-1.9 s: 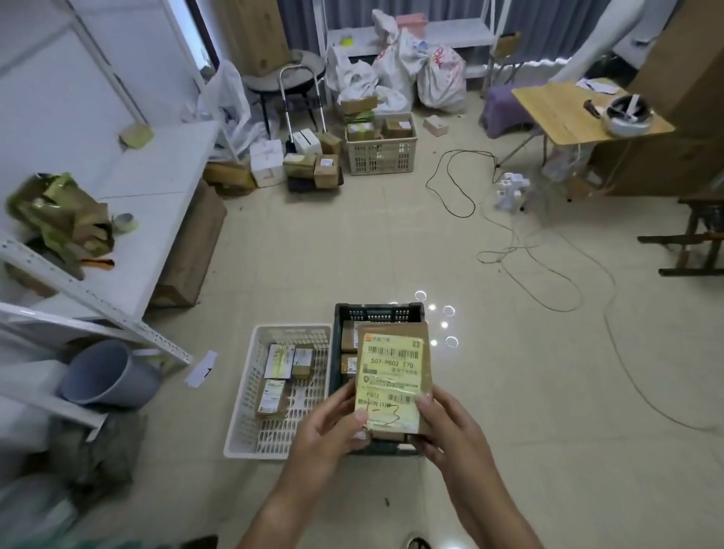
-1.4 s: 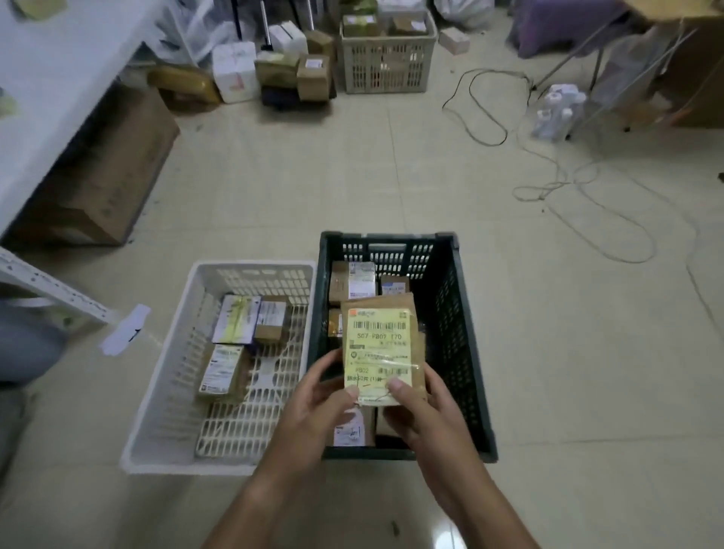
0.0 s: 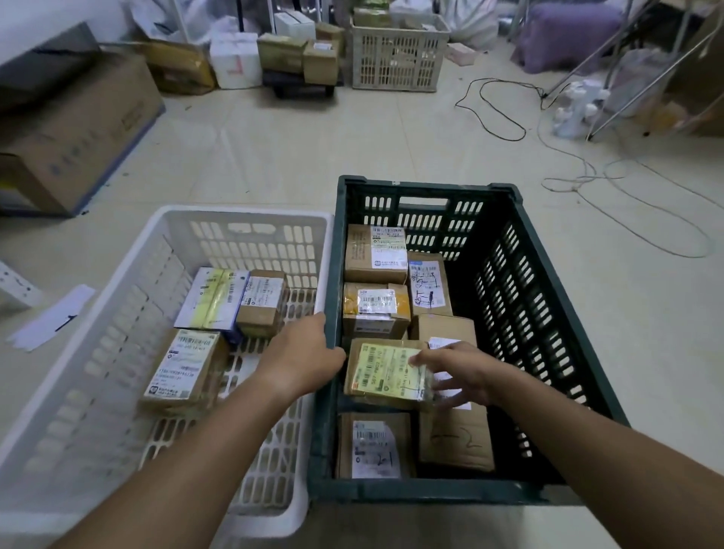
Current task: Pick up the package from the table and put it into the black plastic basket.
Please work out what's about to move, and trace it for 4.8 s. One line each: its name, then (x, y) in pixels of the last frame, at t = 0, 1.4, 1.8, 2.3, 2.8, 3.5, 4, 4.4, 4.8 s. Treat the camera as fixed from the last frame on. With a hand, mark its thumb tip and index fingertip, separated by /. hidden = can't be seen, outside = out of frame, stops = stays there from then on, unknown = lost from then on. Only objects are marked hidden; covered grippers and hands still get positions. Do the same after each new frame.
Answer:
small brown parcel with yellow label: (387, 372) (377, 388) (383, 380) (384, 383) (375, 383) stops
long brown box marked 6-2: (452, 394) (452, 394) (452, 394) (452, 394) (452, 394) (459, 396) (456, 390) (476, 363) (476, 363)
left hand: (338, 347)/(334, 341) (344, 346)/(339, 336) (342, 345)/(337, 338) (339, 347)/(338, 336) (340, 347)/(340, 335) (335, 348)/(334, 337) (348, 344)/(331, 328) (307, 293)/(289, 279) unknown
right hand: (412, 365)/(415, 367) (384, 383)/(379, 355) (390, 370)/(386, 357) (381, 368)/(377, 358) (380, 359)/(387, 340) (412, 400)/(445, 341) (438, 369)/(444, 335) (415, 284)/(411, 268) unknown

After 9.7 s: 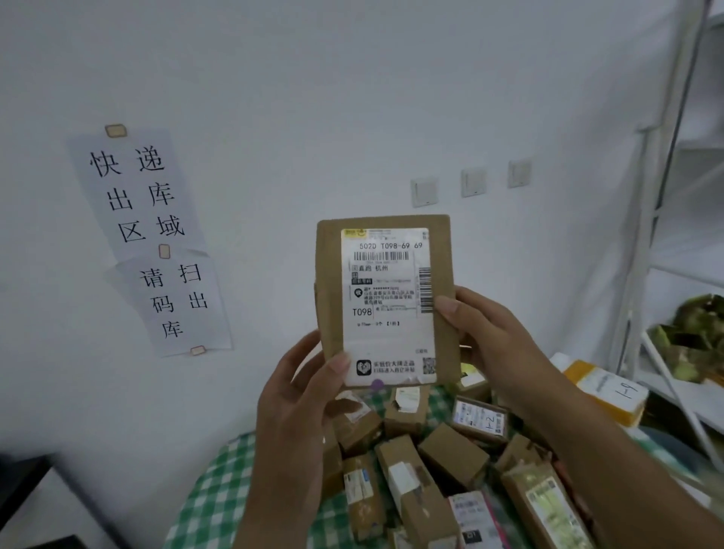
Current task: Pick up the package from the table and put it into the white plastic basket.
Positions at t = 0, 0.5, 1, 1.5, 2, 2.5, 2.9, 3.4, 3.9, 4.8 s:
brown box with white T098 label: (387, 301) (367, 319) (354, 343) (438, 393) outside hidden hidden hidden hidden outside
left hand: (344, 361)/(328, 331) (323, 365)/(323, 360) (304, 369)/(326, 368) (399, 435)/(395, 406) (682, 502)/(668, 460) unknown
right hand: (441, 299)/(415, 286) (428, 352)/(418, 300) (401, 350)/(394, 331) (475, 443)/(488, 384) outside unknown

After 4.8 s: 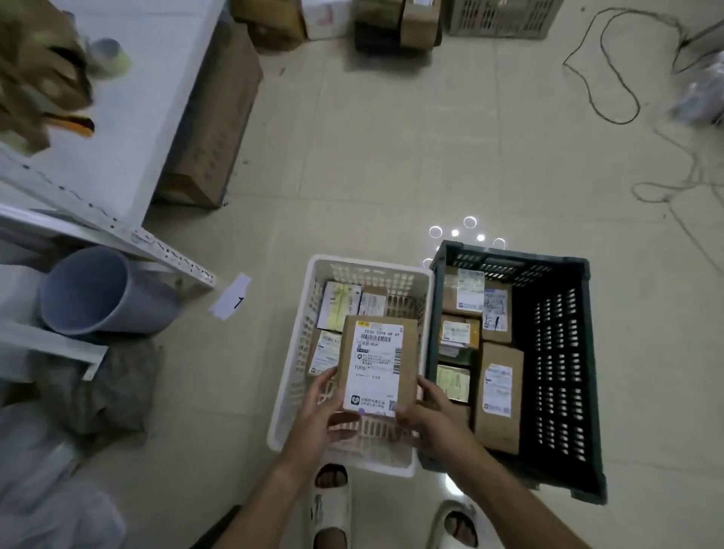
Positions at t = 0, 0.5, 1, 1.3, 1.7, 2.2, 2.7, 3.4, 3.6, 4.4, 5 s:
brown box with white T098 label: (377, 367) (372, 368) (370, 357) stops
left hand: (346, 388)/(341, 368) (349, 374)/(350, 363) (344, 378)/(345, 364) (335, 373)/(338, 362) (328, 309)/(332, 297) outside unknown
right hand: (396, 411)/(410, 372) (379, 386)/(375, 377) (379, 372)/(379, 362) (373, 365)/(374, 358) (347, 313)/(351, 290) outside unknown

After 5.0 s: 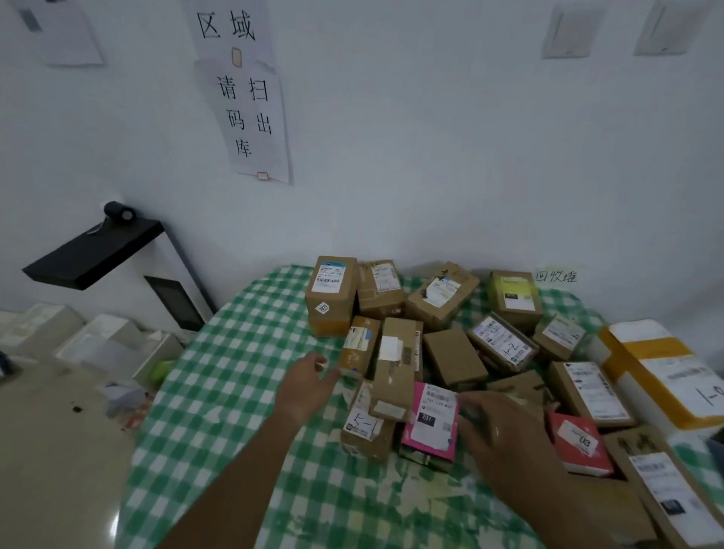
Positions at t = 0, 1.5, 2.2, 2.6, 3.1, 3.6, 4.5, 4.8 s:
brown box with blue-topped label: (331, 293) (382, 198) hidden hidden hidden hidden hidden hidden
left hand: (338, 367)/(326, 360) (387, 254)/(325, 193) unknown
right hand: (454, 416)/(450, 394) (412, 288)/(413, 267) unknown

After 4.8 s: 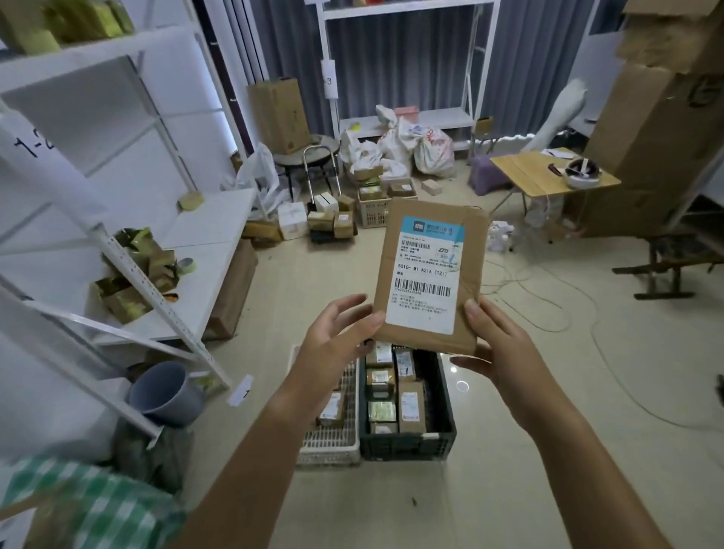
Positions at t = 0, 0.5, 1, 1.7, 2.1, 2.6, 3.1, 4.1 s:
brown box with blue-topped label: (430, 275) (326, 261) (299, 271) (305, 334) (308, 395) (315, 428) (311, 424) (305, 417)
left hand: (381, 317)/(369, 297) (300, 289)/(299, 284) (299, 300)/(290, 297) (279, 329)/(273, 331) (293, 389)/(292, 379) (307, 419)/(304, 421) (302, 423)/(305, 418) (296, 409)/(298, 408)
right hand: (468, 306)/(457, 285) (347, 267)/(353, 261) (318, 262)/(329, 269) (317, 321)/(331, 324) (318, 389)/(330, 387) (322, 426)/(330, 420) (316, 427)/(327, 417) (315, 415)/(327, 413)

